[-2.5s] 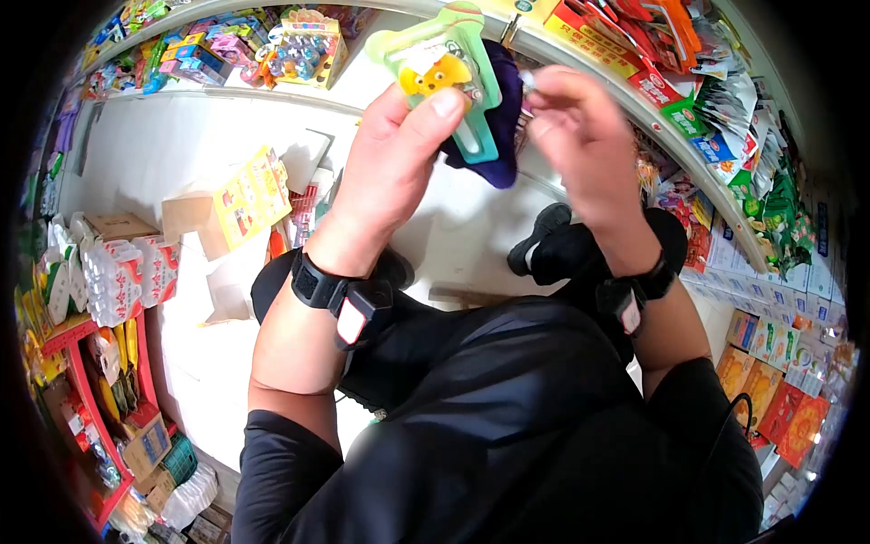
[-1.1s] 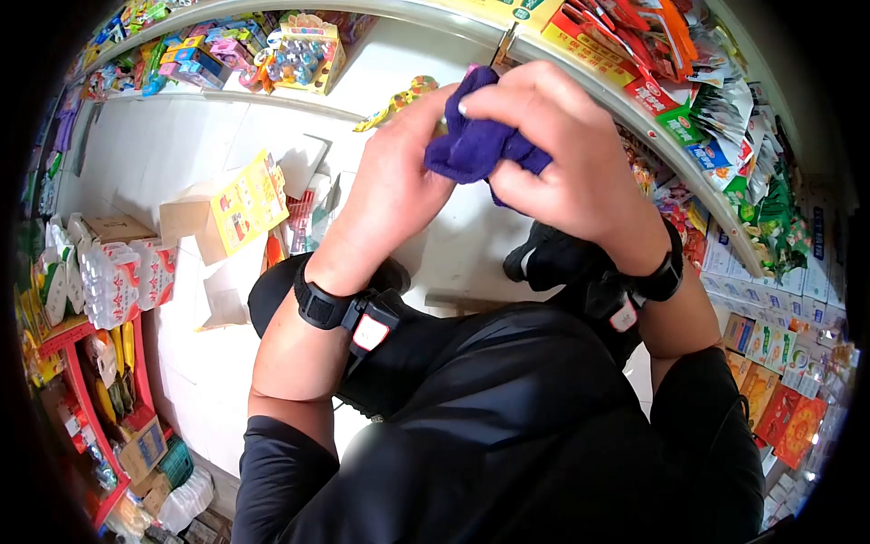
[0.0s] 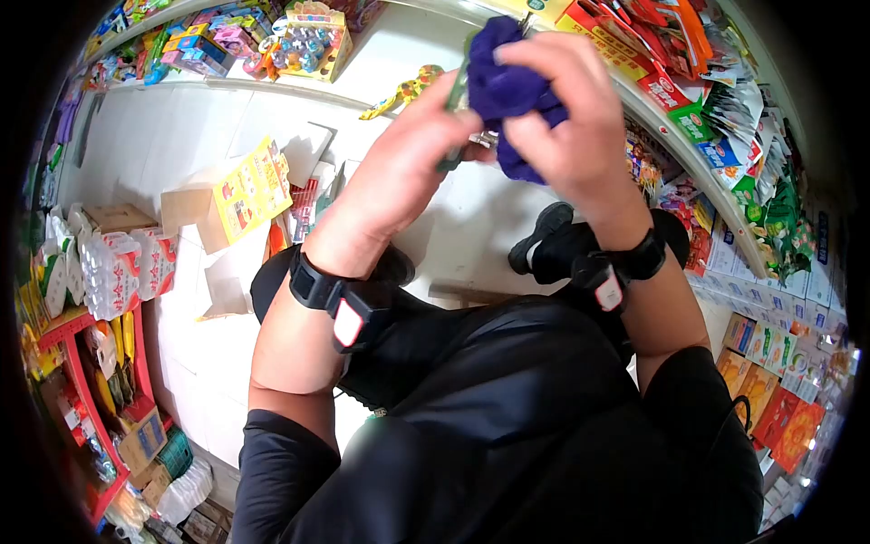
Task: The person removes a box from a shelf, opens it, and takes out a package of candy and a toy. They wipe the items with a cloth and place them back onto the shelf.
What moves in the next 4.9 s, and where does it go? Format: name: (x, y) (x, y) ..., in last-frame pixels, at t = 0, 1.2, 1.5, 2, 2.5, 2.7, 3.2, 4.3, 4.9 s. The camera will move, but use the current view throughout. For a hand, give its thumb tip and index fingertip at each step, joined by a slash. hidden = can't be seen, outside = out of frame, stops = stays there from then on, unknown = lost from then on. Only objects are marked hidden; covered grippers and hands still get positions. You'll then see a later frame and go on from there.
green blister pack with yellow candy toy: (458, 95) (505, 198) (534, 201) (557, 106) (511, 89) stops
purple cloth: (508, 92) (483, 239) (489, 243) (459, 211) (469, 202) (462, 199) (413, 180) hidden (531, 113)
left hand: (475, 96)/(499, 69) (511, 171)/(514, 192) (536, 190)/(526, 211) (538, 205)/(522, 217) (514, 163)/(511, 176) (526, 170)/(524, 175) (511, 166)/(506, 181) (511, 166)/(506, 174) (444, 123)/(429, 113)
right hand: (513, 102)/(502, 58) (518, 218)/(497, 202) (557, 200)/(538, 185) (571, 112)/(571, 107) (534, 126)/(546, 109) (511, 183)/(504, 171) (441, 130)/(449, 132) (492, 111)/(491, 107) (529, 114)/(530, 90)

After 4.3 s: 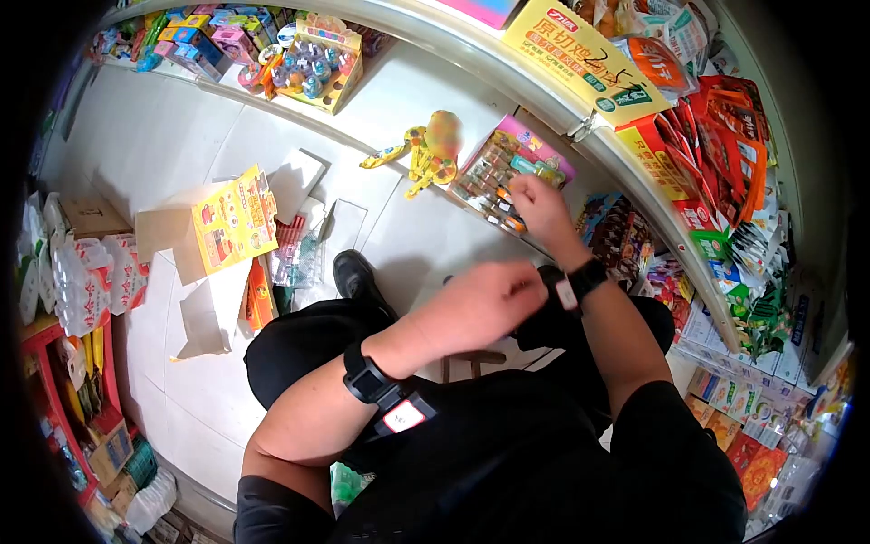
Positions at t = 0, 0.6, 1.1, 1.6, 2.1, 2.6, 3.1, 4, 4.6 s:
purple cloth: hidden (557, 211) (470, 176) (508, 193) (506, 186) (515, 198) (466, 156) (496, 193) (552, 196)
left hand: (543, 303)/(533, 303) (460, 201)/(443, 181) (480, 198)/(456, 174) (484, 201)/(467, 177) (483, 194)/(462, 174) (480, 189)/(466, 174) (486, 192)/(466, 178) (478, 182)/(465, 167) (473, 183)/(455, 177)
right hand: (512, 191)/(510, 184) (558, 216)/(560, 182) (487, 192)/(472, 170) (514, 188)/(502, 172) (524, 189)/(510, 174) (532, 197)/(520, 185) (487, 168)/(473, 152) (512, 196)/(498, 190) (558, 199)/(551, 181)

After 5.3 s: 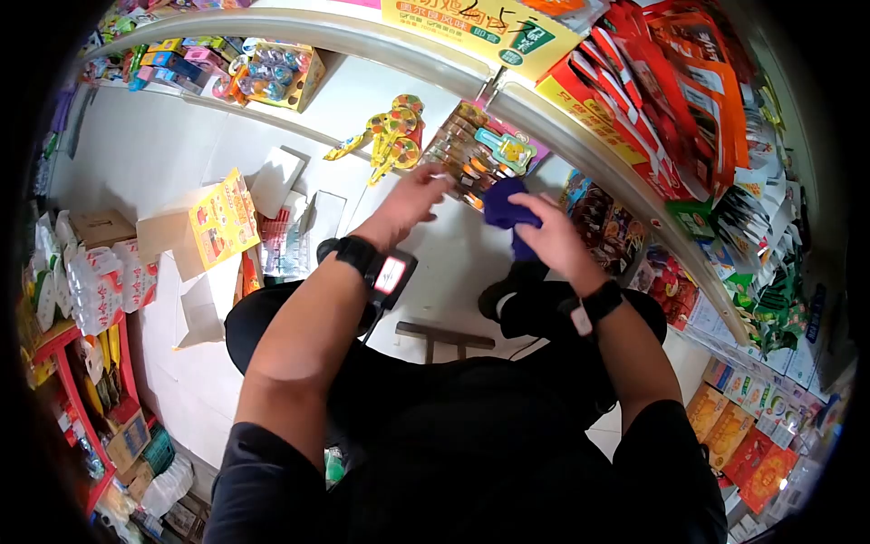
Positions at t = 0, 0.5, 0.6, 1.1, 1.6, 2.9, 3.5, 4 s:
purple cloth: (510, 208) (466, 296) (461, 303) (384, 256) (410, 264) (397, 271) (377, 274) (367, 264)
yellow spotted lollipop packet: hidden (390, 137) (390, 137) (385, 136) (403, 120) (481, 150) hidden hidden
left hand: (441, 166)/(432, 165) (462, 294)/(469, 270) (470, 307)/(482, 284) (443, 281)/(450, 262) (442, 218)/(432, 232) (449, 273)/(436, 261) (448, 297)/(442, 283) (441, 285)/(436, 274)
right hand: (529, 217)/(519, 189) (455, 191)/(442, 167) (407, 168)/(395, 146) (388, 151)/(374, 134) (404, 112)/(394, 103) (477, 151)/(480, 133) (394, 120)/(390, 92) (394, 104)/(404, 96)

